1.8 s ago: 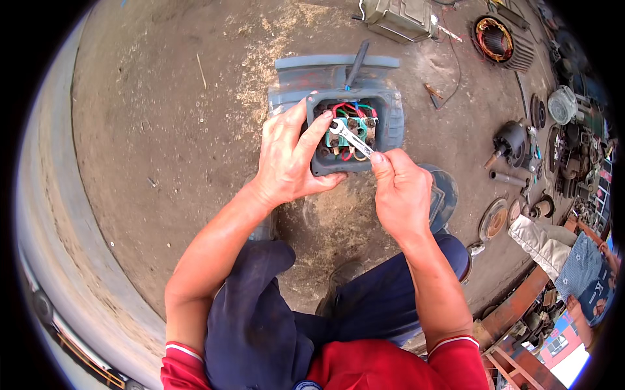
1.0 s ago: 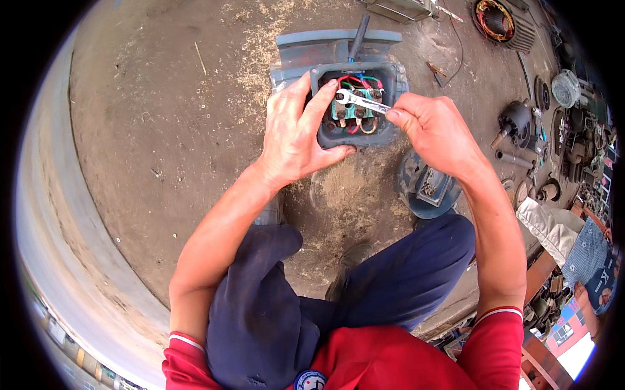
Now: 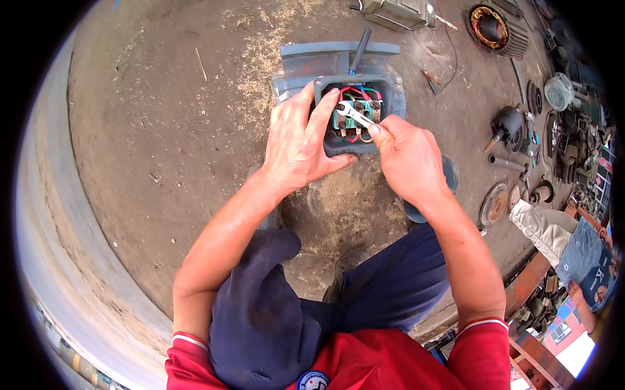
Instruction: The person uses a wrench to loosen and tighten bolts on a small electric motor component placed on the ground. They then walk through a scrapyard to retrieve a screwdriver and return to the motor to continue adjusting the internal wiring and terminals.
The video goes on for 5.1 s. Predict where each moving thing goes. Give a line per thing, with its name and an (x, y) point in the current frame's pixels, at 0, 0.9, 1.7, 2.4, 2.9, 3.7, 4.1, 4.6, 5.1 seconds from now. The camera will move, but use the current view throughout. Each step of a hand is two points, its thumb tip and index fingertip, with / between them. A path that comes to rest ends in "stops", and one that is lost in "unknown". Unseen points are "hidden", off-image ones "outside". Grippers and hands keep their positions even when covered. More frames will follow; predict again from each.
silver open-end wrench: (364, 121) (370, 124) (382, 103) (354, 145) (339, 186) hidden hidden (335, 196) (401, 149)
left hand: (344, 156)/(338, 89) (344, 156)/(340, 90) (338, 163)/(320, 93) (328, 159)/(308, 110) (319, 152)/(304, 118) (270, 113)/(250, 93) (276, 114)/(259, 92) (268, 109)/(253, 90) (285, 112)/(269, 90)
right hand: (374, 126)/(382, 138) (373, 131)/(387, 141) (402, 83)/(410, 90) (350, 189)/(351, 182) (370, 170)/(375, 166) (327, 198)/(326, 193) (325, 203)/(325, 198) (337, 190)/(332, 187) (397, 164)/(396, 154)

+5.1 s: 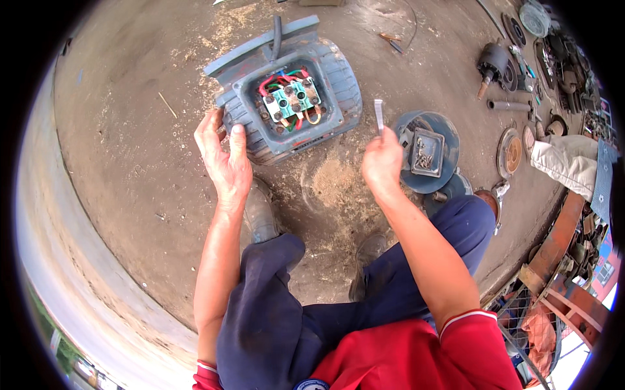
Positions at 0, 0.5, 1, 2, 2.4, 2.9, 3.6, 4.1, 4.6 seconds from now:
silver open-end wrench: (381, 123) (323, 143) (290, 141) (260, 71) (295, 133) (273, 59) (308, 75) (314, 109) (318, 138)
left hand: (239, 125)/(220, 110) (280, 140)/(243, 110) (266, 143)/(261, 116) (222, 136)/(209, 116) (223, 139)/(211, 124) (213, 136)/(202, 123) (213, 135)/(200, 121) (220, 138)/(207, 121) (257, 136)/(249, 117)
right hand: (380, 139)/(378, 130) (330, 162)/(317, 178) (287, 159)/(274, 174) (231, 50)/(250, 44) (297, 184)/(293, 175) (263, 33)/(276, 36) (327, 48)/(328, 52) (238, 150)/(241, 146) (330, 155)/(325, 146)

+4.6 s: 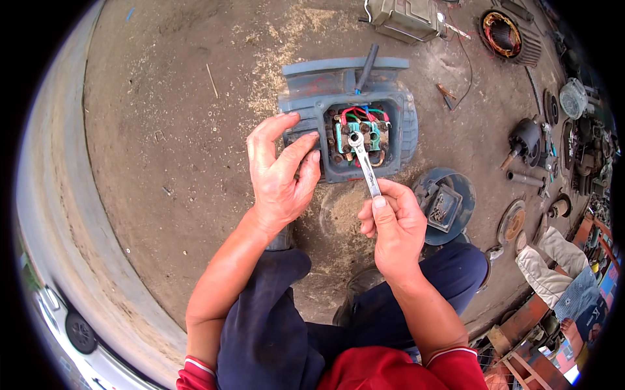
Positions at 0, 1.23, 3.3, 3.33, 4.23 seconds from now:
silver open-end wrench: (369, 175) (331, 172) (384, 157) (388, 150) (384, 105)
left hand: (311, 153)/(311, 133) (321, 160)/(335, 139) (258, 133)/(251, 110) (258, 134)/(250, 110) (268, 137)/(260, 113)
right hand: (378, 197)/(374, 185) (321, 188)/(317, 189) (395, 186)/(398, 182) (403, 165)/(404, 160) (398, 84)/(399, 88)

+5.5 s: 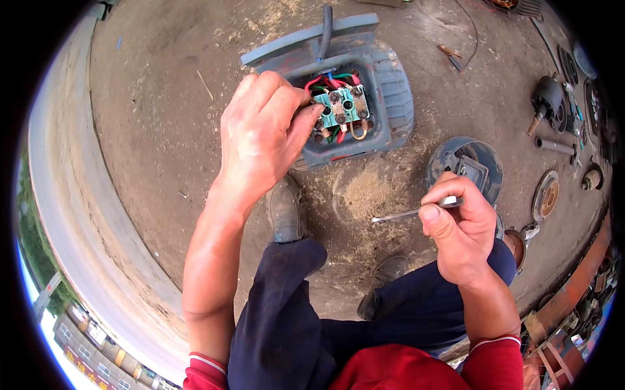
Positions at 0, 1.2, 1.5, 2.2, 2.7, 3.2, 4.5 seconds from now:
silver open-end wrench: (412, 213) (394, 134) (347, 137) (392, 147) (412, 138) (435, 103) (361, 49)
short black cable with colored wires: (325, 39) (324, 42) (324, 43) (343, 36) (323, 29) (315, 49) (327, 63)
left hand: (305, 108)/(302, 101) (291, 98)/(308, 84) (295, 91)/(305, 82) (330, 40)/(325, 30) (315, 78)/(326, 67) (318, 92)/(319, 81) (299, 54)/(320, 39)
right hand: (420, 211)/(425, 202) (396, 178)/(403, 147) (369, 165)/(369, 137) (409, 179)/(411, 154) (423, 180)/(417, 157) (414, 151)/(411, 135) (356, 99)/(361, 96)

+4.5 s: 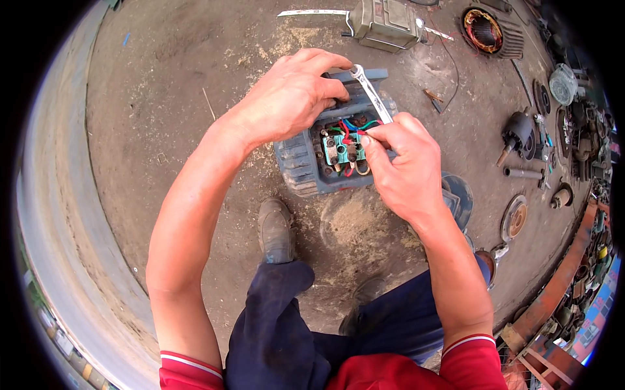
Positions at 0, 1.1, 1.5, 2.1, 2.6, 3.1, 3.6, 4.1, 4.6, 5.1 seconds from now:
silver open-end wrench: (377, 101) (415, 224) (396, 244) (407, 211) (379, 176) (364, 171) (408, 165) (386, 170) (385, 161) (414, 164)
short black cable with colored wires: (342, 105) (367, 233) hidden hidden hidden hidden hidden hidden hidden hidden
left hand: (323, 95)/(342, 85) (355, 244)/(343, 244) (493, 317)/(517, 290) (279, 146)/(275, 140) (285, 154)/(270, 137) (317, 170)/(312, 145) (315, 177)/(328, 162) (318, 173)/(331, 157) (328, 177)/(349, 154) (329, 180)/(347, 153)
right hand: (368, 141)/(372, 140) (416, 240)/(405, 234) (396, 274)/(389, 258) (415, 236)/(417, 209) (382, 200)/(379, 171) (380, 204)/(377, 173) (389, 199)/(390, 169) (398, 193)/(400, 165) (407, 193)/(410, 163) (399, 197)/(402, 168)

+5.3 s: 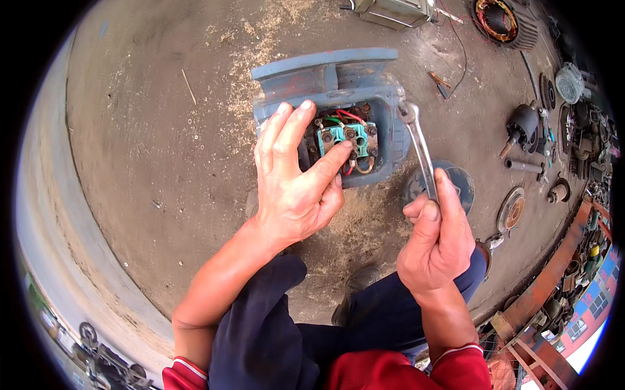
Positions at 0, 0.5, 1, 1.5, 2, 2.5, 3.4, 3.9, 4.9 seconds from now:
silver open-end wrench: (423, 156) (395, 159) (423, 151) (398, 165) (400, 173) (375, 184) (411, 243) hidden hidden
left hand: (319, 174)/(342, 144) (326, 172)/(343, 142) (343, 180)/(363, 145) (342, 176)/(361, 141) (326, 174)/(342, 147) (320, 174)/(336, 147) (367, 254)/(389, 217) (378, 232)/(423, 217) (440, 353)/(457, 348)
right hand: (402, 196)/(410, 162) (407, 192)/(414, 160) (414, 194)/(421, 162) (408, 193)/(413, 164) (407, 211)/(416, 185) (385, 217)/(393, 188) (398, 253)/(369, 225) (414, 226)/(396, 220) (368, 220)/(359, 201)

